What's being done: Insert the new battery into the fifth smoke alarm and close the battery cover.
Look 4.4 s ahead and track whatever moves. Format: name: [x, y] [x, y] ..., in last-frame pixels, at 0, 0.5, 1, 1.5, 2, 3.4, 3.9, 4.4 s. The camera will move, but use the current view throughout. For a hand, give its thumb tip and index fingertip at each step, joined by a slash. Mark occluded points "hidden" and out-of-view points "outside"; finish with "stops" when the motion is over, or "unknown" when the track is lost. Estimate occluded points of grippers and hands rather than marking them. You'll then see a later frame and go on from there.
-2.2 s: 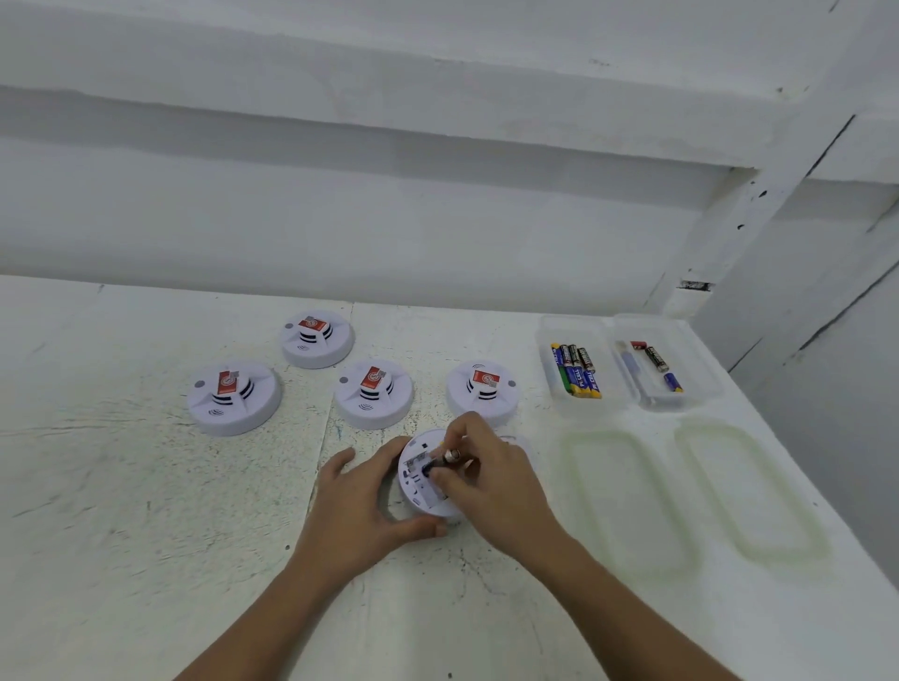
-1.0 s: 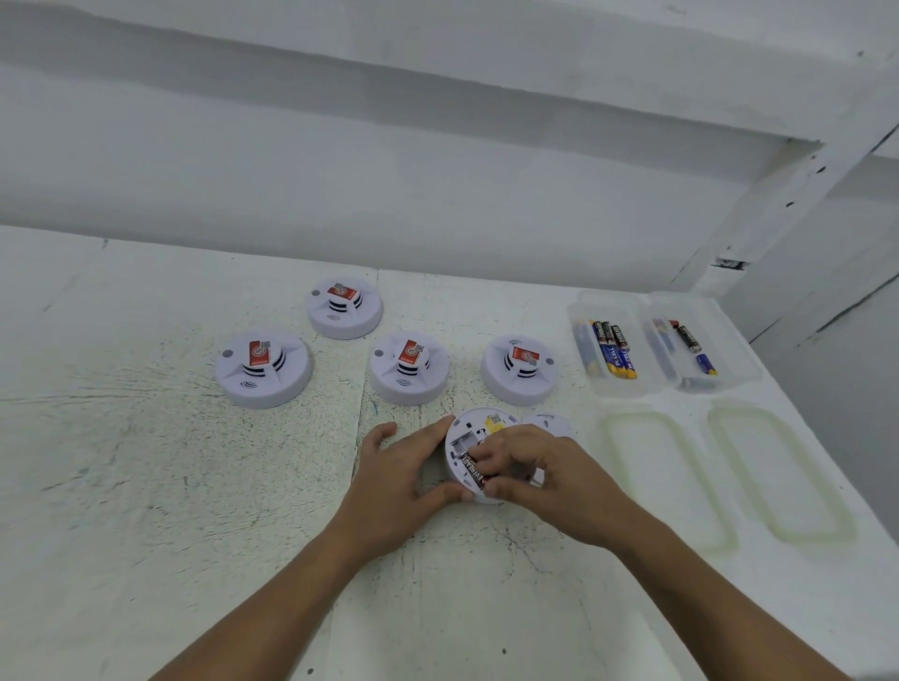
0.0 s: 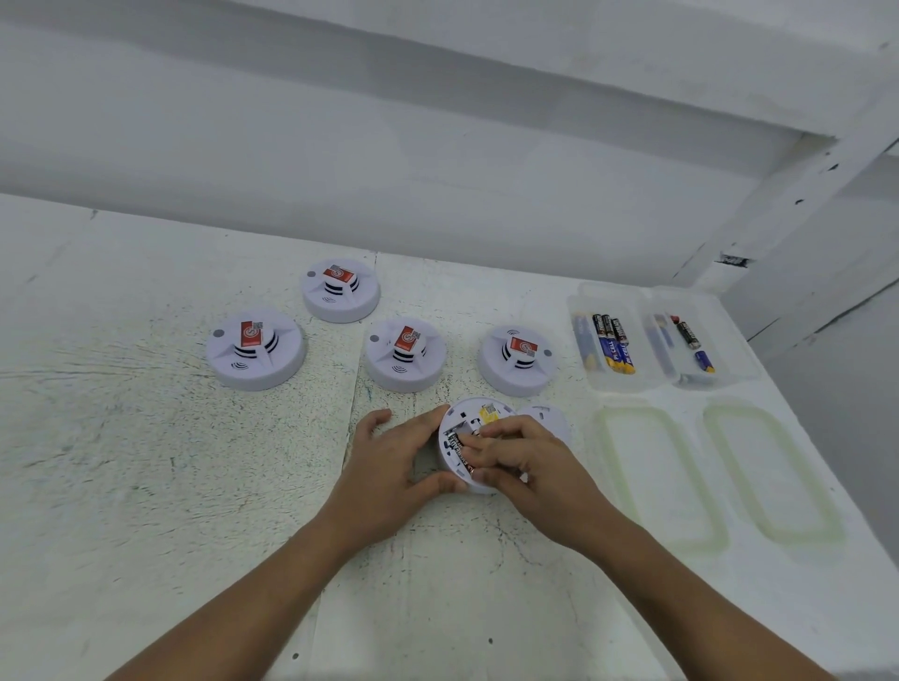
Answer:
white round smoke alarm: [478, 442] [478, 443] [483, 446] hidden hidden [495, 446] [489, 444] [485, 443]
blue and yellow battery: [704, 361] [704, 361] [704, 361] [704, 361] hidden [529, 402] [495, 397] [478, 426]
right hand: [474, 470]/[459, 452] [477, 470]/[457, 453] [483, 443]/[470, 442] [715, 294]/[698, 308] [698, 337]/[692, 346] [528, 403]/[518, 397] [489, 409]/[484, 379] [474, 436]/[475, 419]

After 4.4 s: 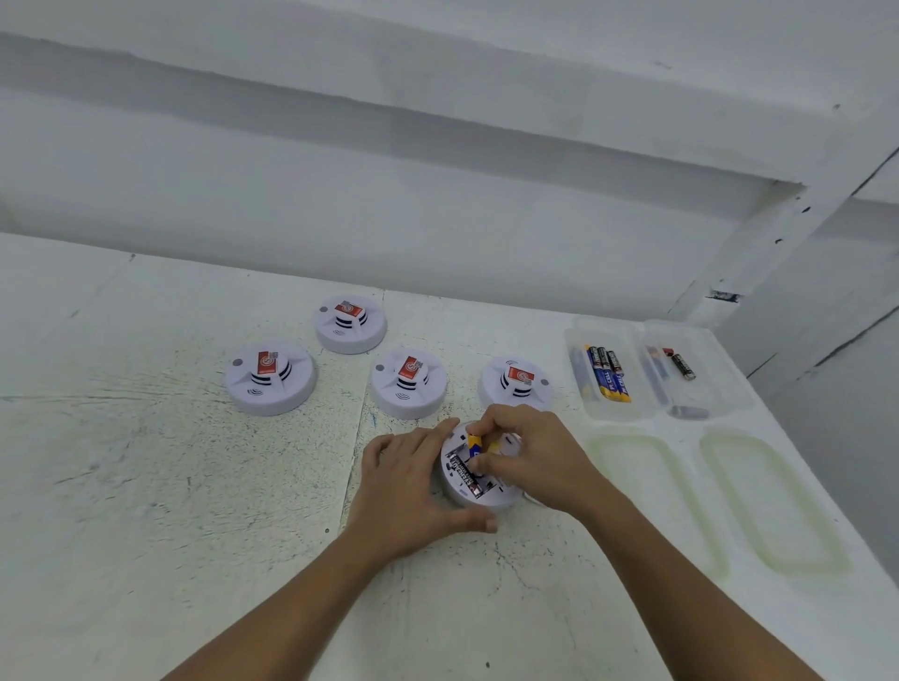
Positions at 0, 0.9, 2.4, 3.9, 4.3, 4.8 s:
white round smoke alarm: [480, 465] [477, 467] [478, 465] [476, 479] [472, 485] [470, 484]
blue and yellow battery: [475, 448] [475, 473] [475, 472] [465, 482] hidden hidden
white battery cover plate: hidden hidden hidden [532, 441] [466, 475] [467, 476]
left hand: [504, 518]/[463, 410] [497, 506]/[461, 421] [499, 509]/[464, 425] [486, 535]/[458, 432] stops
right hand: [470, 457]/[471, 441] [460, 452]/[461, 446] [460, 449]/[469, 413] [527, 453]/[534, 451] [491, 487]/[483, 477] [494, 490]/[469, 476]

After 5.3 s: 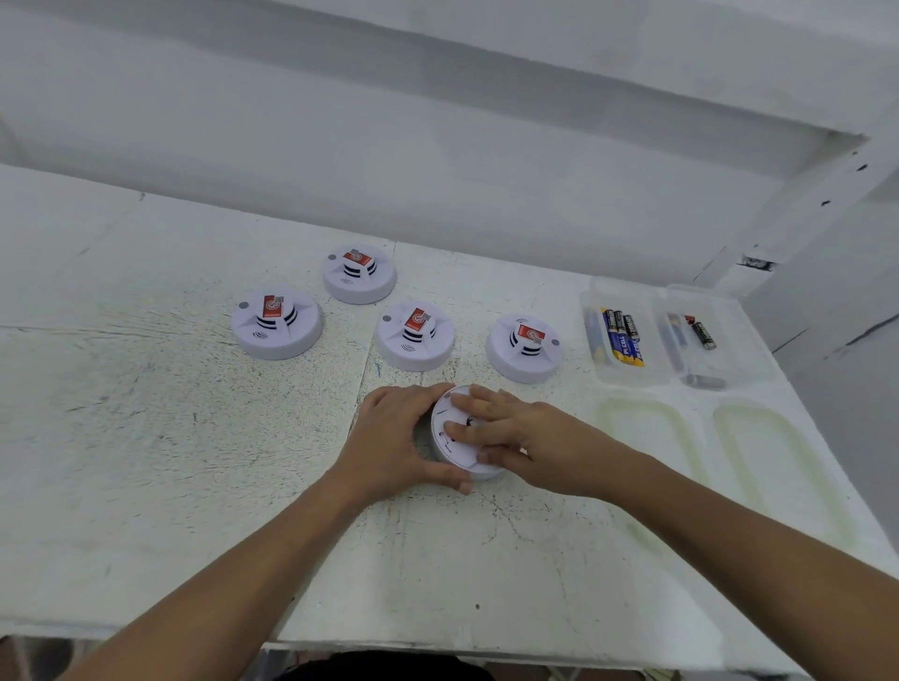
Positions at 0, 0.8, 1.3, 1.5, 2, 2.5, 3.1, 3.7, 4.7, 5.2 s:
white round smoke alarm: [468, 434] [464, 440] [466, 442] [468, 443] [472, 434] [495, 383] [484, 373] [486, 398] [478, 393] [478, 393]
left hand: [480, 489]/[468, 381] [482, 492]/[459, 391] [484, 489]/[467, 403] [485, 487]/[472, 402] [483, 483]/[474, 396] [461, 338]/[484, 412] [460, 399]/[466, 360] [460, 418]/[464, 358] [455, 410]/[448, 357] [455, 411]/[448, 358]
right hand: [473, 447]/[440, 422] [475, 461]/[463, 402] [487, 486]/[482, 410] [484, 486]/[484, 412] [476, 450]/[477, 396] [520, 378]/[513, 346] [520, 367]/[499, 356] [518, 397]/[505, 390] [497, 415]/[501, 394] [495, 415]/[500, 396]

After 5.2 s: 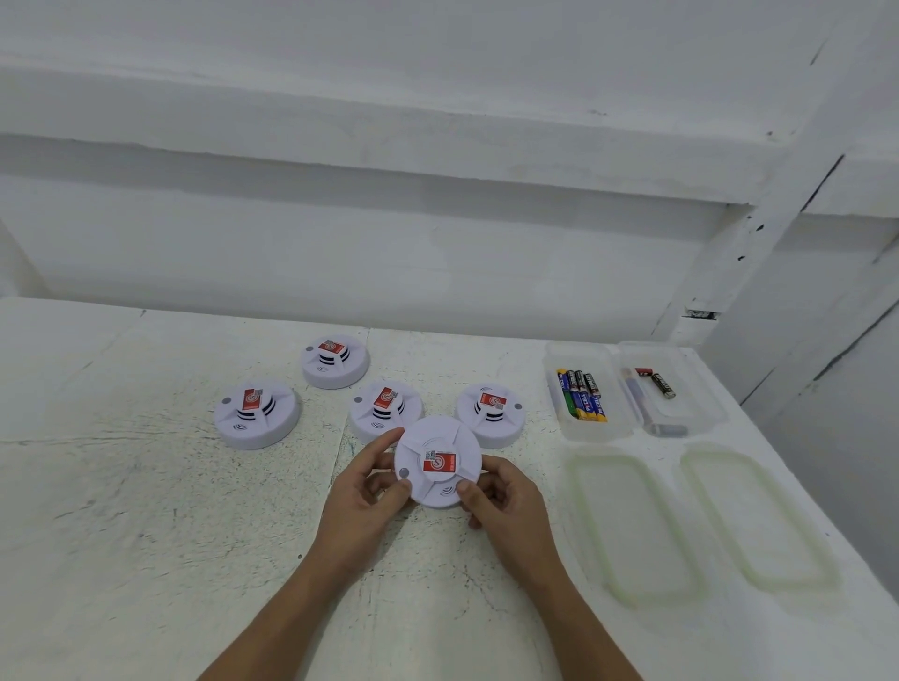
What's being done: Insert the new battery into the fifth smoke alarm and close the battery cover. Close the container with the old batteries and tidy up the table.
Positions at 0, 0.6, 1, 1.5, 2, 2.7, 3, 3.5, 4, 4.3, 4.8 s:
white round smoke alarm: [438, 461] [439, 463] [442, 464] [442, 467] [445, 466] [452, 459] [457, 352] [438, 360] stops
left hand: [415, 480]/[408, 430] [410, 475]/[406, 435] [415, 474]/[411, 439] [414, 478]/[416, 443] [417, 478]/[418, 442] [423, 467]/[419, 428] [426, 353]/[425, 323] [416, 348]/[413, 340] [430, 335]/[425, 324] [549, 437]/[540, 439] [612, 529]/[565, 469]
right hand: [457, 481]/[461, 462] [454, 487]/[466, 446] [456, 487]/[468, 455] [457, 490]/[468, 458] [460, 487]/[470, 453] [463, 478]/[476, 435] [462, 373]/[481, 339] [447, 372]/[466, 366] [471, 343]/[479, 332] [591, 387]/[586, 382] [649, 516]/[672, 494]

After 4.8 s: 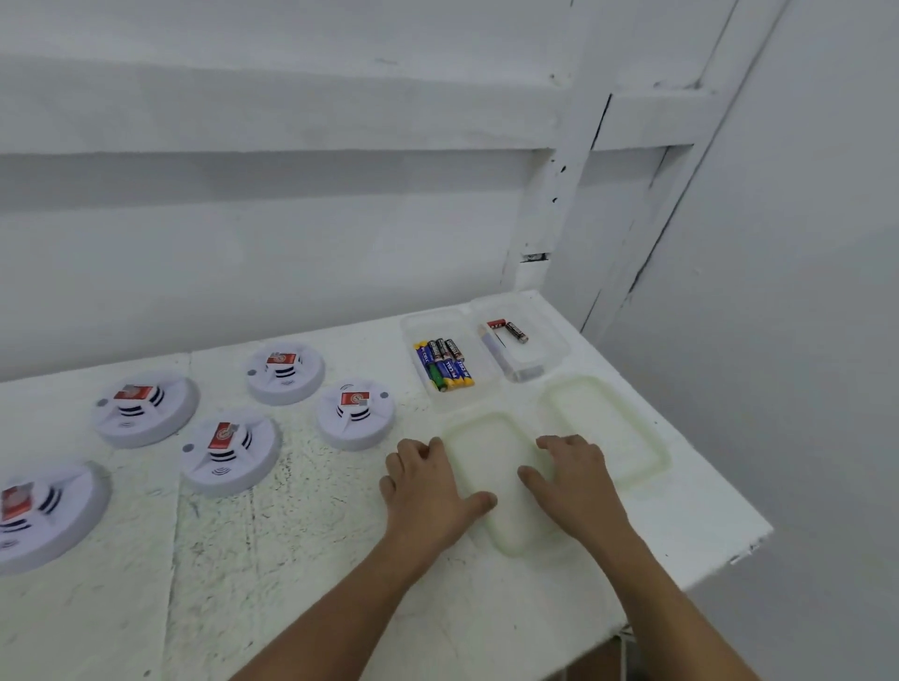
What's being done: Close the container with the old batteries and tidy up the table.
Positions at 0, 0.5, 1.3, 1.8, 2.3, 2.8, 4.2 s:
clear green-rimmed lid: [506, 480] [498, 491] [449, 347] [437, 351] [433, 354] [431, 356] [439, 353]
left hand: [495, 489]/[443, 445] [481, 508]/[447, 431] [430, 340]/[409, 346] [414, 351]/[395, 352] [412, 345]/[395, 352] [420, 346]/[400, 323] [480, 363]/[460, 349]
right hand: [524, 464]/[540, 435] [515, 485]/[535, 443] [473, 329]/[470, 308] [471, 342]/[459, 317] [458, 340]/[468, 351] [459, 340]/[461, 325] [490, 282]/[485, 281]

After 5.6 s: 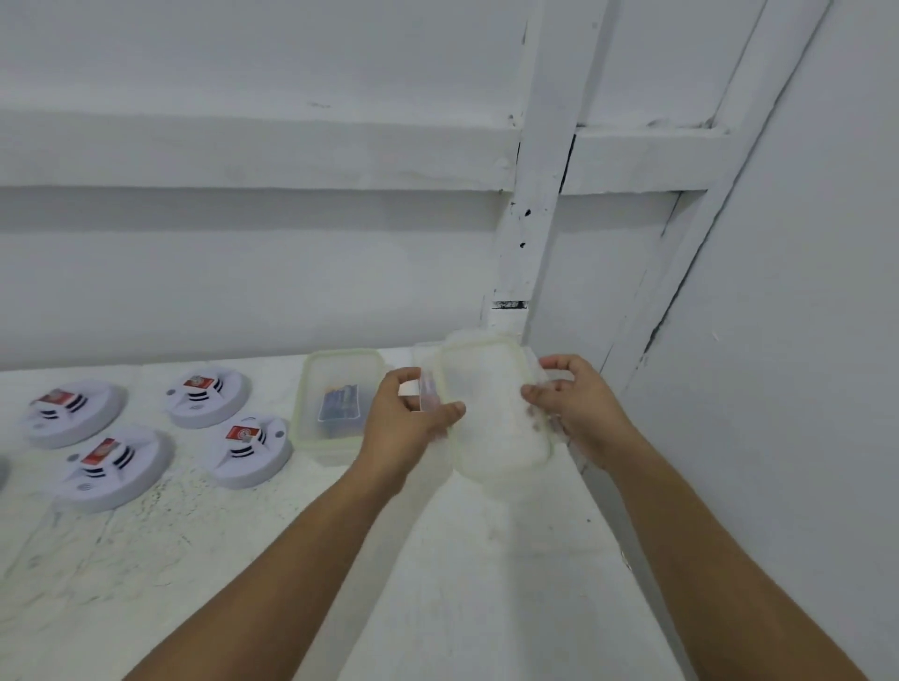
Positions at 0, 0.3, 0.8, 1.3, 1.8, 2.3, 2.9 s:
clear green-rimmed lid: [492, 407] [456, 362] [450, 363] [455, 367] [453, 364] [458, 362] [455, 351]
left hand: [461, 405]/[426, 372] [423, 361]/[425, 335] [420, 372]/[421, 349] [430, 380]/[425, 356] [437, 384]/[422, 378] [436, 385]/[424, 371] [472, 428]/[465, 390]
right hand: [522, 393]/[536, 369] [468, 347]/[489, 331] [470, 361]/[488, 348] [477, 366]/[492, 355] [478, 367]/[503, 378] [479, 373]/[495, 374] [455, 333]/[455, 344]

